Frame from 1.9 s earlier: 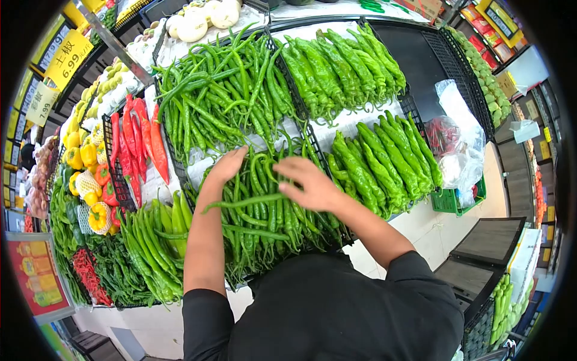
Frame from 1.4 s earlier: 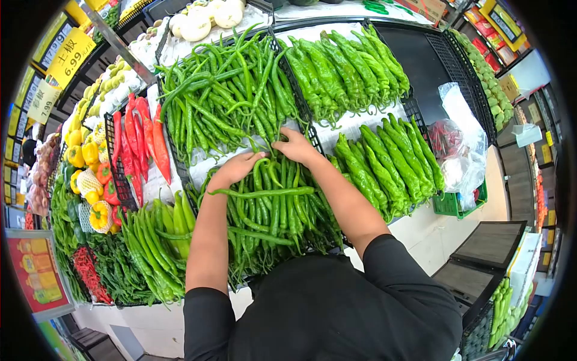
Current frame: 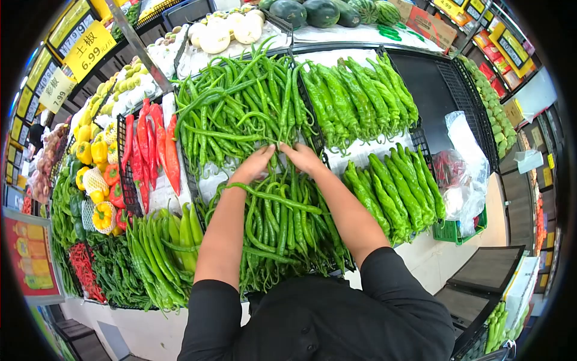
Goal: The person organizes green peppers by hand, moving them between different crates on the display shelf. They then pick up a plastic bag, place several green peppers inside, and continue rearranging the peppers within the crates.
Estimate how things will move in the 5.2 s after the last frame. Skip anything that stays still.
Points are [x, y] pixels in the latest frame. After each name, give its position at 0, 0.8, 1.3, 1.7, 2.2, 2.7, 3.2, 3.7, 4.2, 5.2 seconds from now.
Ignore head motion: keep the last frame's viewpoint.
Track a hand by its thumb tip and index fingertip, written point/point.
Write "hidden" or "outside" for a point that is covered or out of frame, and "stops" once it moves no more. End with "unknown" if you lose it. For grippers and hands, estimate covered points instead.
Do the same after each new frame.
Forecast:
long curved green pepper: [275, 199] [275, 199] [275, 199] [284, 187] [287, 193] [277, 205] stops
long straight green pepper: [225, 136] [225, 136] [225, 136] [225, 136] [225, 136] [225, 136] [225, 136] [225, 136] [211, 136] [217, 103]
glossy green pepper: hidden hidden hidden hidden [274, 159] [265, 162] [263, 126] [255, 115] [259, 144] [245, 83]
left hand: [275, 146]/[271, 152] [277, 137]/[280, 138] [278, 162]/[276, 156] [268, 145]/[268, 143] [266, 142]/[265, 139] [257, 173]/[252, 164] [258, 164]/[254, 150] [220, 157]/[227, 156] [218, 120]/[216, 121] [204, 105]/[195, 100]
right hand: [278, 145]/[289, 149] [276, 133]/[283, 130] [281, 142]/[282, 141] [282, 155]/[282, 153] [281, 175]/[280, 167] [271, 188]/[272, 177] [251, 138]/[252, 140] [242, 118]/[246, 120] [261, 167]/[259, 150] [254, 91]/[263, 72]

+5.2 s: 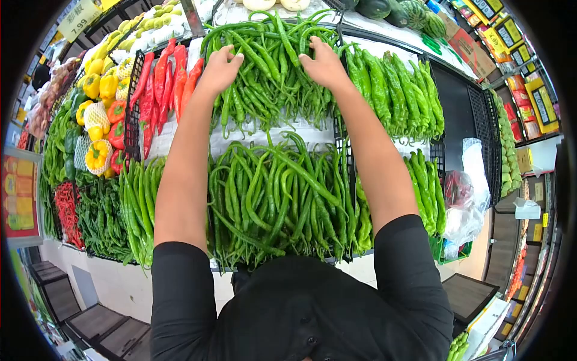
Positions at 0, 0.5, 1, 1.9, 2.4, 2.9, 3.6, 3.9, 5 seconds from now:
bunch of long green peppers: [275, 194] [275, 194] [276, 197] [274, 191] [289, 182] [294, 181] [284, 41] [267, 33] [282, 42]
pair of green peppers: hidden hidden hidden hidden hidden hidden hidden [272, 122] [290, 125]
left hand: [241, 55]/[232, 48] [238, 212]/[226, 192] [251, 233]/[236, 211] [271, 216]/[239, 195] [291, 227]/[259, 196] [302, 239]/[272, 194] [310, 36]/[280, 19] [273, 17]/[267, 21] [287, 140]/[272, 120]
right hand: [300, 55]/[313, 40] [330, 195]/[339, 167] [297, 224]/[320, 189] [275, 222]/[304, 188] [290, 233]/[309, 185] [294, 232]/[303, 191] [297, 2]/outside [267, 8]/[287, 4] [310, 74]/[326, 55]

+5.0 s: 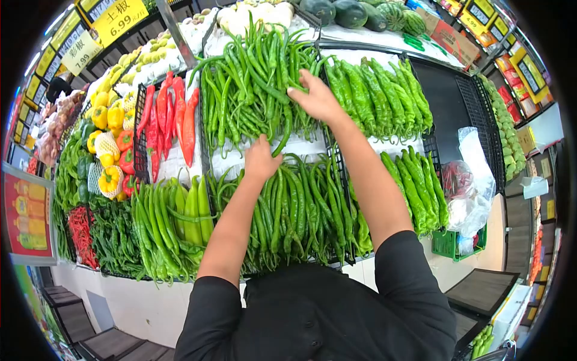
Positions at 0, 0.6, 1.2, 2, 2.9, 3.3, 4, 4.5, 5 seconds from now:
small withered green pepper: hidden hidden hidden hidden [296, 237] [303, 214] [374, 249] [456, 285] [496, 249]
slender green pepper: hidden hidden hidden hidden [266, 146] [268, 149] [277, 142] hidden hidden
pair of green peppers: [281, 140] [249, 140] [241, 65] hidden hidden hidden hidden hidden hidden
left hand: [280, 154]/[264, 137] [226, 163]/[214, 154] [219, 61]/[233, 52] [208, 106]/[214, 76] [235, 185]/[240, 171] [239, 189]/[242, 176] [272, 177]/[274, 164] [450, 252]/[454, 242] [470, 227]/[471, 217]
right hand: [289, 91]/[302, 72] [292, 97]/[300, 77] [296, 103]/[301, 85] [327, 216]/[340, 187] [301, 243]/[305, 240] [315, 222]/[319, 218] [385, 263]/[388, 260] [457, 292]/[456, 290] [503, 256]/[499, 255]

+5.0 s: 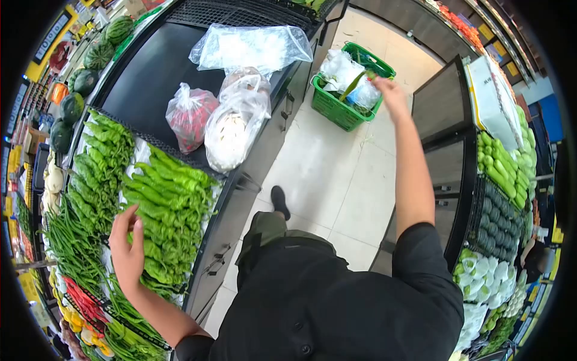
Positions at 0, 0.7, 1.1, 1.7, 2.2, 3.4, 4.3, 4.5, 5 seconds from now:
slender green pepper: hidden hidden hidden [104, 277] [104, 277] [104, 277] [104, 277] [104, 277] [97, 291]
left hand: [137, 222]/[134, 209] [134, 186]/[129, 177] [166, 309]/[156, 303] [165, 348]/[161, 346] [152, 306]/[149, 312] [148, 321]/[137, 319] [131, 315]/[121, 313] [120, 308]/[109, 309] [104, 312]/[102, 311]
right hand: [376, 80]/[372, 84] [344, 131]/[344, 135] [325, 135]/[323, 137] [272, 204]/[271, 202] [243, 253]/[240, 244] [143, 300]/[131, 275] [132, 290]/[127, 262] [130, 286]/[131, 257] [131, 285]/[131, 259]

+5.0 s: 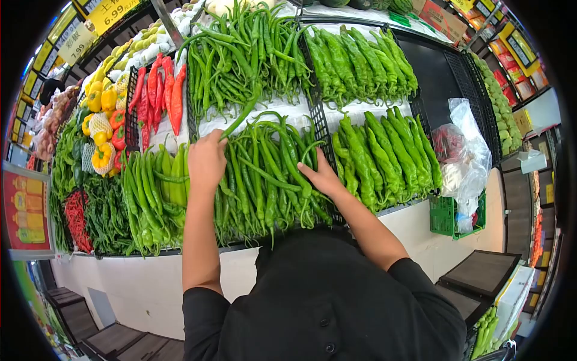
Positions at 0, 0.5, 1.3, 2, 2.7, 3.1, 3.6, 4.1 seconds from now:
slender green pepper: [242, 116] [246, 117] [282, 124] [272, 88] hidden hidden hidden hidden
left hand: [223, 141]/[220, 138] [231, 143]/[225, 142] [270, 143]/[272, 144] [242, 167]/[246, 163] [228, 212]/[226, 203] [233, 201]/[210, 188] [233, 178]/[205, 173] [239, 175]/[215, 173]
right hand: [299, 165]/[318, 148] [284, 109]/[297, 86] [269, 92]/[268, 83] [271, 90]/[269, 82] [283, 196]/[264, 206] [306, 175]/[314, 147] [295, 158]/[316, 145] [288, 166]/[311, 151]

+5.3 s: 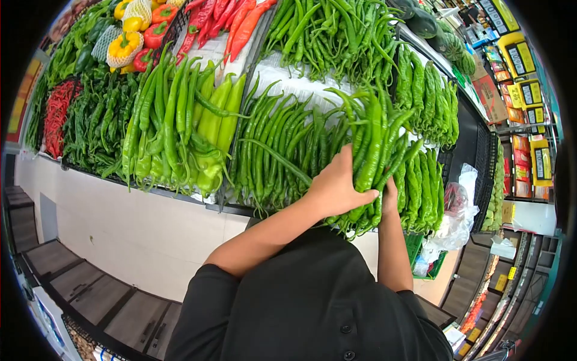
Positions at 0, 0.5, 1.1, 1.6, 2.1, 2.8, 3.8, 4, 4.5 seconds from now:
large bunch of long green peppers: [371, 153] [404, 161] [455, 167] [539, 161] outside [221, 14] [237, 18] stops
bunch of dark green peppers: [279, 153] [279, 153] [279, 153] [279, 153] [279, 153] [279, 153] [300, 154] [296, 155] [292, 152]
left hand: [374, 193]/[354, 147] [397, 220]/[383, 156] [429, 231]/[424, 163] unknown
right hand: [387, 170]/[373, 158] [427, 183]/[407, 163] [455, 178]/[436, 147] [542, 119]/[516, 58] unknown

